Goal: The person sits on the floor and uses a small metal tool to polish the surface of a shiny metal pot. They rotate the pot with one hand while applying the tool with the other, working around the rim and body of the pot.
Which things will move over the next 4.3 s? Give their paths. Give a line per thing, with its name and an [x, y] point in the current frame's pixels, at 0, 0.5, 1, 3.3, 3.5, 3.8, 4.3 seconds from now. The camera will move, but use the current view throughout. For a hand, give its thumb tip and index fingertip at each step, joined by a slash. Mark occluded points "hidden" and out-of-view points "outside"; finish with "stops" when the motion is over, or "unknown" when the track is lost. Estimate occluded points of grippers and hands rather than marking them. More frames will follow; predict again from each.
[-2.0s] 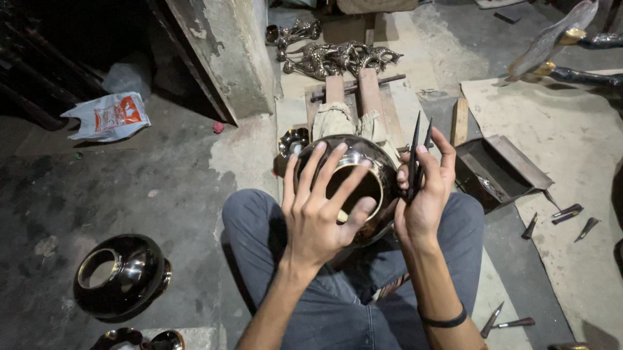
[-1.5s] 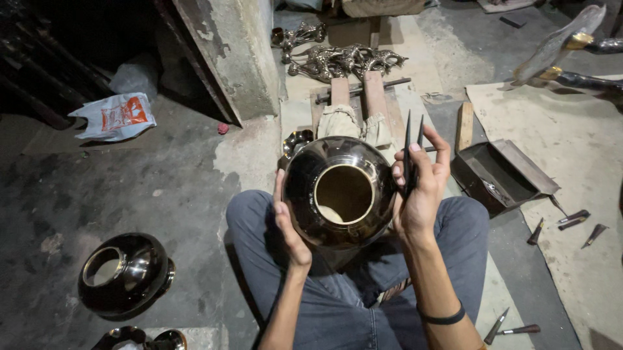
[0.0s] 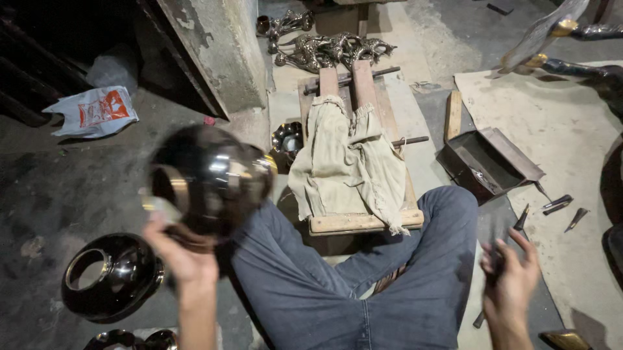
small glossy black pot with brass rim: [206, 183] [134, 196] [190, 208] [186, 199] stops
large glossy black footed pot with brass rim: [111, 277] [111, 277] [111, 277] [113, 267] [100, 250] [92, 209] [223, 158]
dark metal divider compass: [499, 261] [505, 259] [509, 263] [510, 268] [514, 264] [511, 269] [492, 275]
left hand: [156, 217]/[169, 191] [109, 210]/[101, 214] [175, 207]/[148, 222] [106, 251]/[47, 269] [93, 249]/[33, 268] [68, 248]/[4, 256] [122, 186]/[148, 149]
right hand: [501, 243]/[511, 230] [509, 252]/[523, 241] [512, 257]/[522, 246] [512, 257]/[525, 247] [517, 256]/[530, 247] [514, 260]/[525, 251] [492, 258]/[508, 250]

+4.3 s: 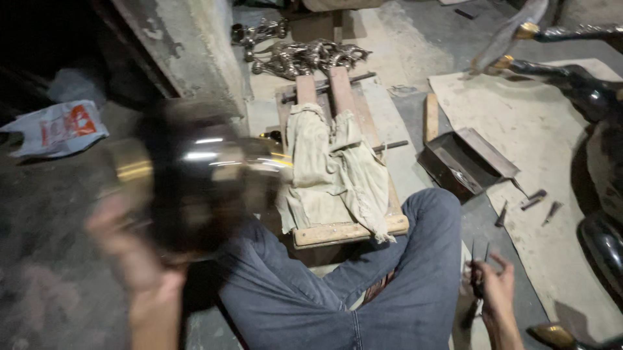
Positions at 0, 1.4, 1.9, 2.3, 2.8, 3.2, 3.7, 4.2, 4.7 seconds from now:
large glossy black footed pot with brass rim: [195, 177] [347, 183] [348, 188] [349, 188] [342, 189] [343, 190] [353, 189] stops
dark metal divider compass: [478, 272] [468, 313] hidden hidden hidden hidden hidden hidden hidden
slim metal engraving tool: [470, 315] hidden [480, 303] [493, 294] [420, 210] [408, 178] [426, 163] [430, 147] [430, 157]
left hand: [86, 211]/[115, 168] [427, 233]/[414, 204] [352, 242]/[346, 203] [289, 190]/[302, 149] [288, 150]/[320, 136] [279, 163]/[305, 141] [293, 163]/[313, 142] [295, 181]/[308, 157] [309, 144]/[336, 134]
right hand: [476, 256]/[492, 246] [464, 277]/[473, 269] [464, 299]/[484, 282] [477, 281]/[492, 275] [432, 212]/[420, 192] [425, 178]/[436, 141] [449, 143]/[433, 124] [457, 123]/[432, 111] [455, 153]/[433, 138]

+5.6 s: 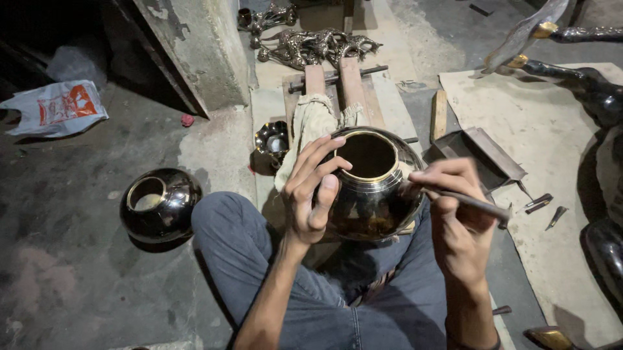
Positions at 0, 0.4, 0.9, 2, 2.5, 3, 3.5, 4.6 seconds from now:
slim metal engraving tool: [463, 200] [427, 182] [430, 189] [426, 202] [425, 203] [425, 204] [422, 205] [419, 205]
right hand: [441, 197]/[425, 179] [412, 185]/[448, 172] [420, 193]/[432, 182] [388, 199]/[401, 190] [388, 199]/[398, 191] [388, 201]/[397, 193] [389, 204]/[397, 195] [387, 206]/[395, 199]

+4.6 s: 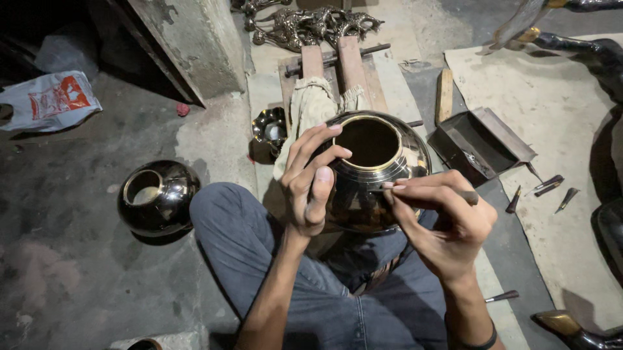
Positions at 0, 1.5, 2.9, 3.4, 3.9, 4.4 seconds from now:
large glossy black footed pot with brass rim: [372, 172] [358, 154] stops
slim metal engraving tool: [425, 193] [419, 105] [414, 110] [415, 109] [417, 118] [418, 129]
left hand: [323, 171]/[344, 151] [312, 124]/[328, 103] [333, 129]/[339, 108] stops
right hand: [392, 195]/[399, 188] [408, 102]/[417, 95] [382, 120]/[387, 111] [382, 121]/[388, 111] [384, 129]/[388, 120] [384, 140]/[388, 129]

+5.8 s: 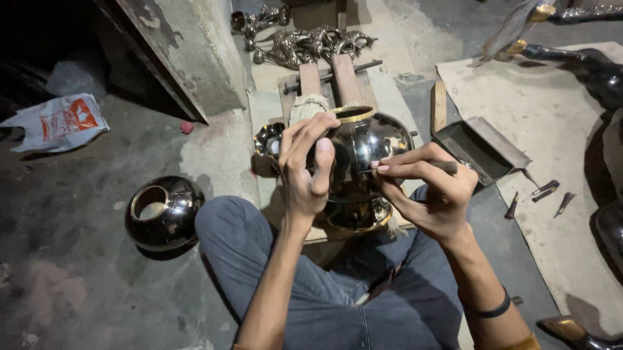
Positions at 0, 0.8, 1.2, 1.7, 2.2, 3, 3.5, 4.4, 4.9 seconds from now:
large glossy black footed pot with brass rim: [358, 163] [355, 166] [361, 170] [368, 189] [368, 181] [370, 178] [369, 177] stops
slim metal engraving tool: [411, 169] [464, 127] [427, 104] [421, 136] [418, 165] [427, 147] [423, 141] [419, 145] [418, 158]
left hand: [328, 143]/[332, 122] [311, 160]/[325, 124] [315, 140]/[323, 125] [332, 159]/[343, 143] [344, 146]/[349, 136] [353, 134]/[357, 128] [344, 134]/[351, 128] [339, 136]/[346, 130] [335, 134]/[344, 128]
right hand: [378, 176]/[384, 166] [449, 124]/[456, 122] [416, 100]/[422, 95] [415, 132]/[421, 127] [393, 172]/[400, 165] [399, 150]/[408, 136] [390, 148]/[397, 142] [388, 153]/[393, 146] [387, 165]/[393, 156]

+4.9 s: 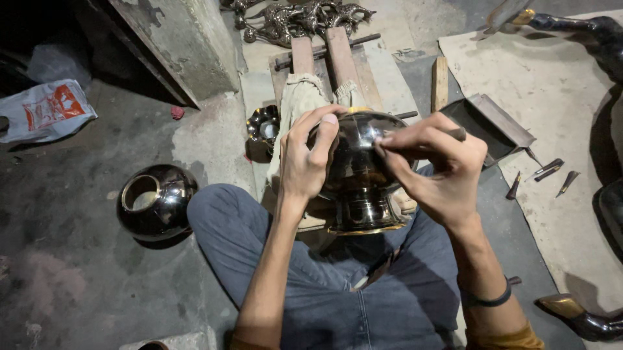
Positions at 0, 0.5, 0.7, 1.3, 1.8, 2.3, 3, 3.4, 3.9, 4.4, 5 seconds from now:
large glossy black footed pot with brass rim: [363, 159] [363, 161] [363, 160] [364, 159] [363, 159] [363, 159] [363, 159] [362, 161] [351, 176] [373, 204] [356, 184]
slim metal engraving tool: [418, 141] [416, 158] [415, 155] [414, 176] [412, 190] [409, 199] [406, 204] [431, 125] [414, 113] [453, 137] [432, 128]
left hand: [330, 117]/[340, 109] [328, 119]/[338, 112] [329, 118]/[338, 110] [326, 116]/[337, 109] [326, 117]/[337, 109] [324, 118]/[335, 110] [324, 120]/[336, 110] [321, 122]/[333, 113] [295, 143]/[323, 129] [344, 207]/[352, 172] [297, 163]/[325, 132]
right hand: [385, 149]/[392, 139] [382, 165]/[388, 156] [384, 157]/[391, 149] [381, 181]/[388, 174] [382, 191]/[386, 185] [381, 195]/[384, 191] [382, 200]/[382, 197] [409, 131]/[418, 125] [392, 113]/[397, 106] [451, 136]/[459, 130] [415, 126]/[424, 123]

